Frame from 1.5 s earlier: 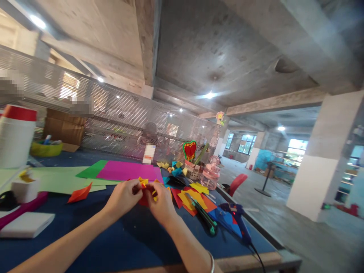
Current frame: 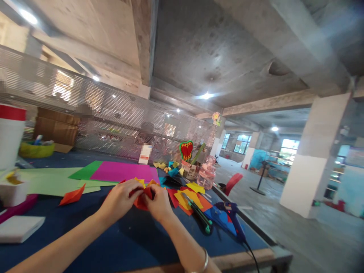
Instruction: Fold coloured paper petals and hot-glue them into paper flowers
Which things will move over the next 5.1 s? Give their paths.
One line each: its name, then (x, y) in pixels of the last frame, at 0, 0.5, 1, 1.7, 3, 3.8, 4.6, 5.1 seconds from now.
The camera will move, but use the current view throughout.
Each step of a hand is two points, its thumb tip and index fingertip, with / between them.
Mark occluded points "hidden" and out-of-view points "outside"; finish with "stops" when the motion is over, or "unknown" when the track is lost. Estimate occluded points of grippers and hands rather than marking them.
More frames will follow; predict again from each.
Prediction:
orange folded paper petal: (143, 198) (140, 196) (142, 198) (133, 188) (88, 182) stops
red folded paper petal: hidden hidden hidden hidden hidden hidden (133, 167) (127, 181)
yellow folded paper petal: hidden hidden hidden (149, 197) (153, 191) (165, 197) stops
left hand: (141, 190)/(144, 192) (133, 179)/(131, 188) (141, 191)/(143, 192) (126, 178)/(129, 176) (151, 194)/(146, 203) outside (121, 161)/(124, 163) (125, 174)/(120, 177)
right hand: (144, 194)/(143, 196) (144, 194)/(143, 195) (145, 193)/(143, 195) (151, 188)/(145, 182) (161, 182)/(154, 181) (110, 220)/(97, 207) (150, 166)/(150, 171) (141, 182)/(136, 186)

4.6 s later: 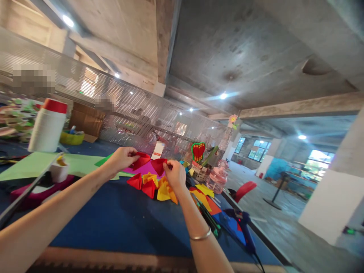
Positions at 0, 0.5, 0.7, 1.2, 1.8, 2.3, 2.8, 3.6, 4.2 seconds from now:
red folded paper petal: (149, 163) (143, 175) (147, 178) (150, 182) (153, 184) (151, 183) (147, 180) (147, 182) (149, 176)
red folded paper petal: (136, 182) (136, 182) (136, 182) (136, 182) (134, 190) hidden hidden hidden hidden
left hand: (140, 157)/(141, 158) (141, 169)/(137, 171) (143, 171)/(140, 173) (148, 174)/(149, 173) (131, 191)/(132, 189) (151, 181)/(148, 181) (149, 177)/(143, 177) (148, 181)/(149, 182) (149, 178)/(150, 174)
right hand: (164, 164)/(164, 168) (155, 177)/(150, 181) (162, 175)/(155, 174) (155, 183)/(153, 177) (159, 180)/(157, 177) (155, 182)/(150, 178) (150, 182)/(145, 179) (152, 180)/(151, 178) (152, 182)/(154, 186)

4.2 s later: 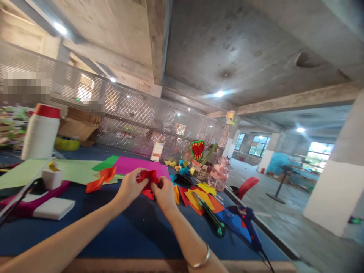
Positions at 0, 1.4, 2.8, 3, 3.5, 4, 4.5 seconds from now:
red folded paper petal: (148, 177) (150, 183) (148, 186) (149, 188) (149, 189) (149, 189) (145, 186)
left hand: (147, 179)/(149, 174) (152, 180)/(152, 182) (147, 180)/(149, 183) (147, 180)/(148, 185) (150, 181)/(150, 185) (148, 181)/(149, 184) (148, 182)/(148, 182)

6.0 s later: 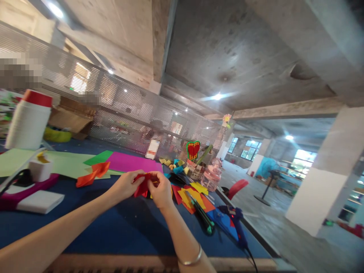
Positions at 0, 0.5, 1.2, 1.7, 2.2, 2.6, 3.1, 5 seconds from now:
left hand: (145, 177)/(148, 177) (147, 178)/(147, 181) (145, 176)/(143, 183) (144, 178)/(142, 182) (148, 179)/(145, 188) (144, 177)/(144, 178) stops
right hand: (149, 180)/(147, 175) (150, 179)/(147, 179) (149, 179)/(145, 180) (145, 179)/(146, 180) (149, 183)/(150, 182) (147, 183)/(147, 181) stops

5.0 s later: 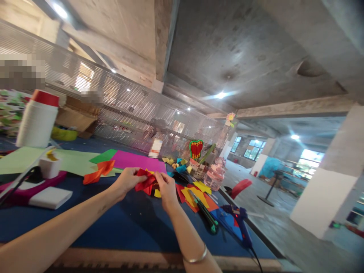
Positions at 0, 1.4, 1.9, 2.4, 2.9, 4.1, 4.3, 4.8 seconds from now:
left hand: (150, 177)/(149, 176) (141, 186)/(144, 187) (140, 187)/(145, 189) (144, 187)/(144, 190) (141, 185)/(144, 186) (149, 181)/(149, 180) (152, 171)/(152, 169) (151, 175)/(152, 177)
right hand: (155, 172)/(152, 178) (148, 188)/(151, 192) (150, 193)/(149, 193) (148, 191)/(151, 193) (148, 188)/(145, 191) (153, 178)/(154, 181) (157, 175)/(158, 179) (155, 175)/(155, 174)

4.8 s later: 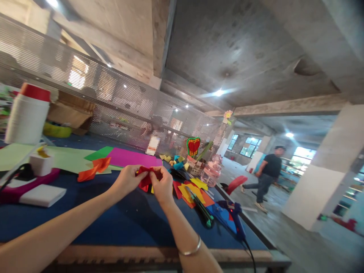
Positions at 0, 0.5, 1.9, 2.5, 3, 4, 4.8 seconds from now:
right hand: (152, 172)/(151, 171) (149, 173)/(148, 172) (151, 173)/(147, 172) (151, 180)/(142, 179) (149, 172)/(147, 175) (148, 177)/(146, 180) (149, 174)/(147, 176)

